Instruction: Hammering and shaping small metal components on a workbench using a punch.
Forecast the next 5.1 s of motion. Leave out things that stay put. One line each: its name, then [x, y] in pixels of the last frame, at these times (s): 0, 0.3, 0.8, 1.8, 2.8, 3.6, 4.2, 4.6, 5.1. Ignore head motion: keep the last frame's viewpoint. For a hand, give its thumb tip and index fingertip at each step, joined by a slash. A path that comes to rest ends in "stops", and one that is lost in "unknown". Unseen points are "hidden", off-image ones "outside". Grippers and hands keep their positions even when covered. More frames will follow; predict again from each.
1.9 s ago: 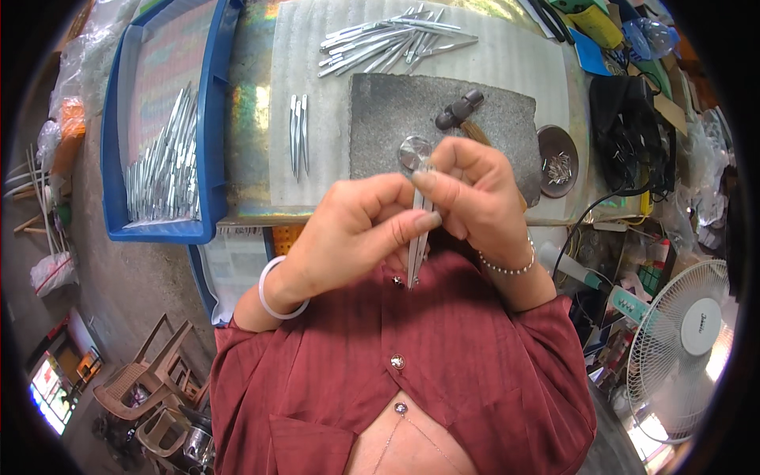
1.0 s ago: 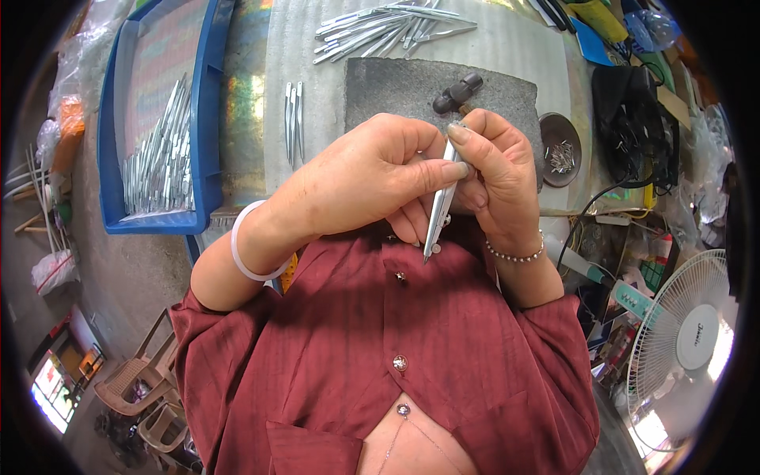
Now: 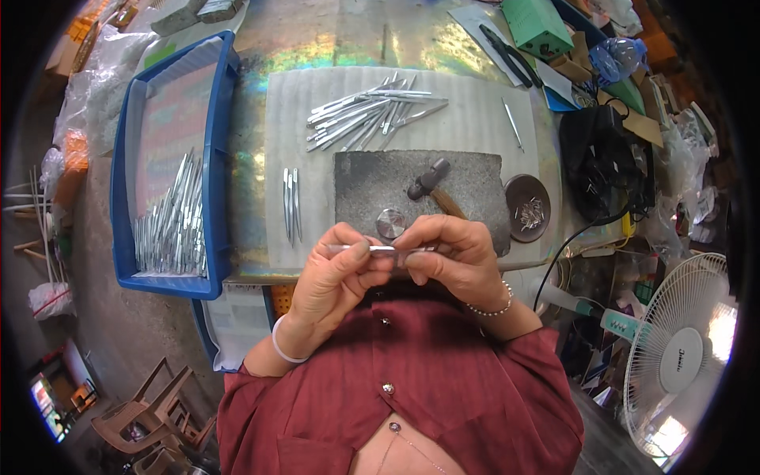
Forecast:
ball-peen hammer with wooden handle: [449, 205] [449, 205] [449, 205] [449, 205] [449, 205] [442, 206] [455, 219] [557, 210] [554, 213]
slim silver metal leg: [382, 249] [380, 287] [364, 289] [237, 265] [284, 198] stops
slim silver metal leg: hidden hidden hidden hidden hidden [386, 97] [366, 93] [317, 152] [350, 233]
left hand: [349, 243]/[352, 240] [378, 296]/[375, 287] [365, 291]/[364, 283] [221, 271]/[231, 250] [288, 188]/[280, 177] [356, 98]/[353, 87] [335, 97]/[329, 92] [286, 150]/[289, 134] [338, 237]/[345, 226]
right hand: [411, 259]/[400, 237] [380, 268]/[376, 265] [360, 264]/[358, 262] unknown

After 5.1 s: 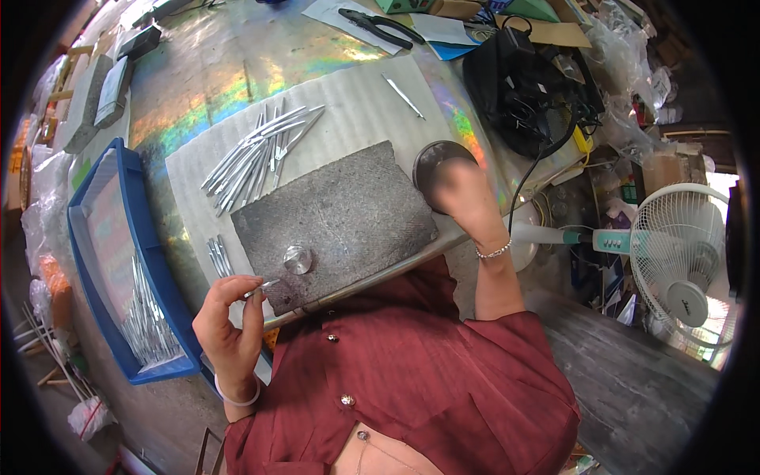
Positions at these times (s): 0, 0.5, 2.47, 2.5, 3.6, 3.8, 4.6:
ball-peen hammer with wooden handle: [478, 168] [477, 172] [301, 287] [301, 286] [324, 247] [329, 246] [260, 335]
slim silver metal leg: [256, 290] [259, 287] [248, 303] [249, 304] [263, 275] [266, 279] hidden
left hand: [254, 294]/[251, 285] [277, 282]/[276, 275] [268, 305]/[274, 293] [272, 306]/[276, 293] [284, 272]/[290, 265] [287, 271]/[292, 264] [306, 280]/[306, 270]
right hand: [444, 184]/[454, 179] [457, 173]/[463, 175] [311, 303]/[300, 289] [311, 302]/[300, 288] [339, 246]/[330, 218] [335, 250]/[330, 224] [324, 312]/[294, 289]

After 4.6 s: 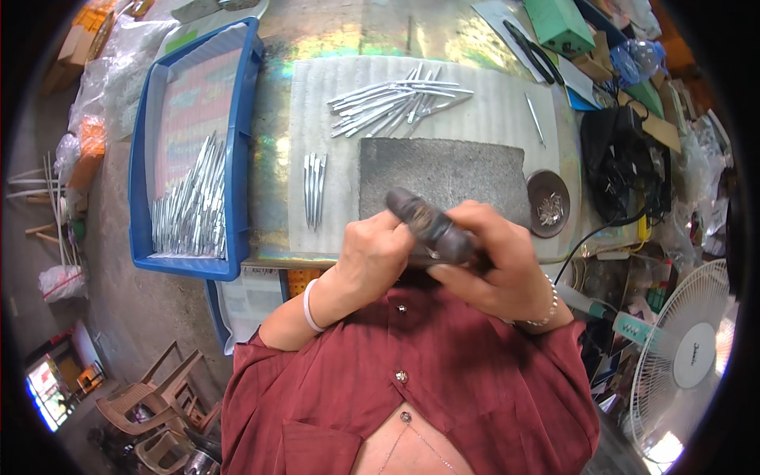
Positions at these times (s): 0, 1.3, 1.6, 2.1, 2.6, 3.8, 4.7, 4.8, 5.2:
ball-peen hammer with wooden handle: [457, 247] [472, 273] [540, 344] [487, 191] [470, 200] stops
slim silver metal leg with small screw: [534, 119] [534, 119] [534, 119] [534, 119] [517, 108] [409, 247] [394, 258] [394, 253] [387, 269]
slim silver metal leg: hidden [418, 223] [423, 228] [348, 193] [341, 195] [379, 227] [394, 261] [393, 256] [388, 271]
left hand: [409, 233]/[418, 223] [406, 229]/[419, 223] [406, 226]/[419, 220] [364, 196]/[380, 204] [375, 219]/[371, 192] [378, 249]/[385, 227] [400, 263]/[399, 259] [400, 261]/[400, 260] [392, 260]/[397, 263]
right hand: [445, 265]/[441, 228] [508, 312]/[503, 267] [527, 360]/[553, 304] [495, 212]/[495, 173] [516, 138]/[518, 115] [418, 227]/[406, 222] [402, 245]/[409, 238] [403, 241]/[410, 239] [399, 245]/[405, 244]

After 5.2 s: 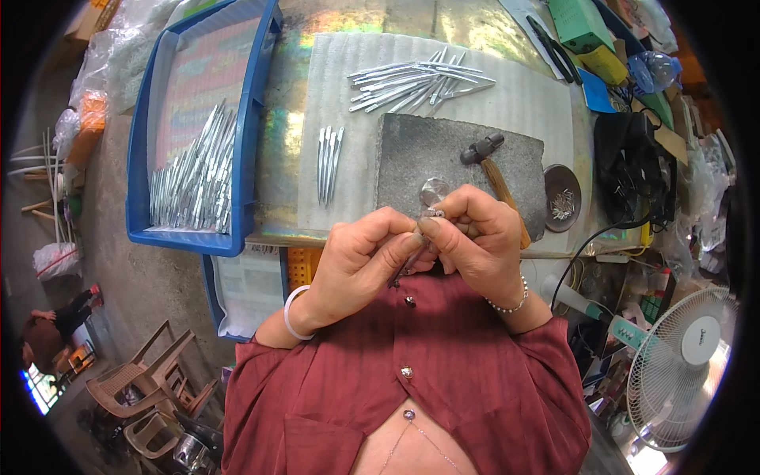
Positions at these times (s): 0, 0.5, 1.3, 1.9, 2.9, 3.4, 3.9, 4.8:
slim silver metal leg with small screw: [422, 246] [413, 262] [414, 267] [415, 262] [418, 253] [447, 260] [467, 254] [566, 145]
slim silver metal leg: [411, 251] [409, 265] [412, 269] [413, 267] [413, 254] [440, 261] [461, 254] [383, 188]
left hand: [417, 240]/[420, 243] [421, 250]/[410, 256] [420, 253]/[417, 259] [417, 251]/[415, 257] [429, 228]/[418, 236] [462, 244]/[446, 246] [486, 235]/[466, 238] [404, 203]/[390, 181]
right hand: [427, 224]/[431, 223] [424, 232]/[436, 239] [427, 239]/[436, 239] [425, 240]/[434, 239] [430, 192]/[437, 208] [469, 200]/[470, 215] [494, 196]/[493, 214] [581, 100]/[570, 111]

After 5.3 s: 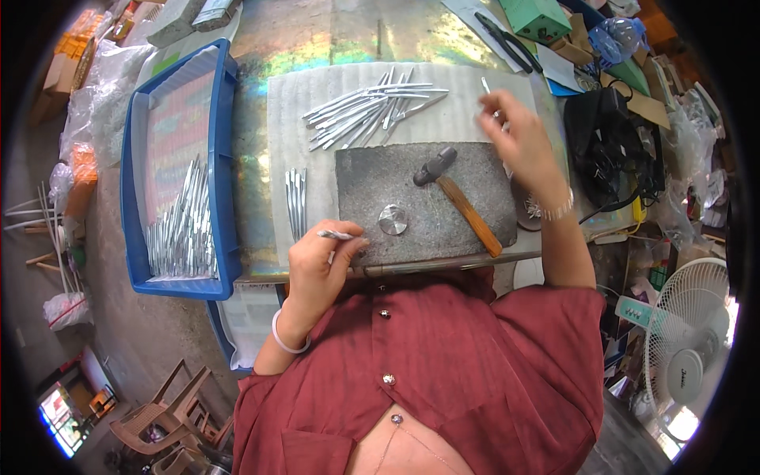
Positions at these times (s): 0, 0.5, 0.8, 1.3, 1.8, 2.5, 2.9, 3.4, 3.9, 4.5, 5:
ball-peen hammer with wooden handle: [461, 204] [460, 194] [459, 193] [459, 234] [441, 250] [467, 289] [461, 291] [474, 194] [463, 191] stops
slim silver metal leg with small screw: [495, 107] [495, 107] [495, 107] [495, 107] [495, 107] [495, 107] [495, 107] [495, 107] [495, 107] [483, 161] [466, 222]
slim silver metal leg: [340, 236] [359, 217] [360, 220] [395, 244] [408, 243] [405, 236] [408, 234] [315, 209] [319, 209] [331, 243] [378, 224]
left hand: [358, 240]/[354, 231] [385, 225]/[385, 222] [384, 226]/[385, 223] [386, 239]/[399, 227] [392, 241]/[400, 229] [392, 238]/[403, 229] [390, 238]/[403, 230] [334, 218]/[352, 221] [348, 218]/[345, 194] [339, 249]/[347, 228] [379, 248]/[386, 218]
right hand: [483, 125]/[487, 107] [470, 222]/[471, 186] [471, 219]/[471, 184] [437, 256]/[435, 220] [434, 277]/[431, 239] [468, 298]/[462, 257] [476, 322]/[471, 280] [476, 212]/[471, 176] [366, 474]/outside [492, 105]/[496, 89] [467, 210]/[462, 198]

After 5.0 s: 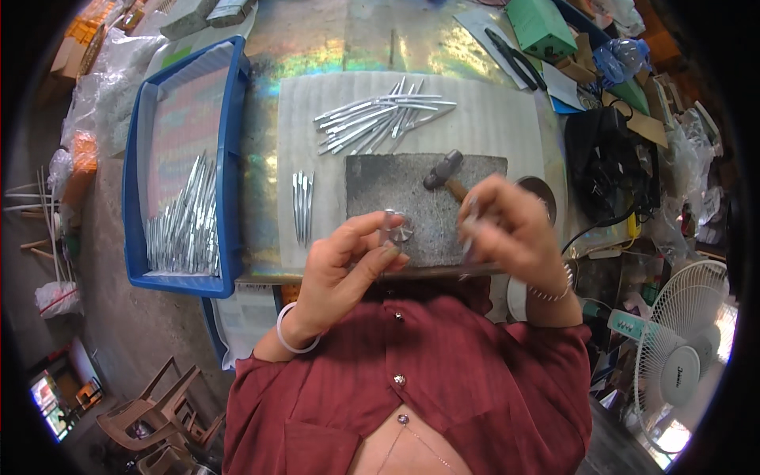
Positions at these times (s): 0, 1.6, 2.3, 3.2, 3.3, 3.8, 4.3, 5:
slim silver metal leg with small screw: [470, 230] [406, 279] [421, 282] [534, 140] [527, 131] [509, 126] stops
slim silver metal leg: [387, 229] [398, 281] [412, 284] [349, 212] [331, 222] [388, 230] [384, 264] [371, 273]
left hand: [388, 252]/[395, 223] [409, 260]/[400, 273] [438, 263]/[411, 274] [355, 211]/[359, 203] [328, 211]/[331, 196] [359, 222]/[363, 219] [377, 281]/[378, 271] [369, 271]/[371, 265]
right hand: [473, 219]/[469, 208] [409, 225]/[418, 237] [437, 227]/[444, 243] [536, 102]/[534, 119] [526, 96]/[530, 108] [407, 246]/[396, 223] [386, 254]/[378, 252] [370, 246]/[367, 248]

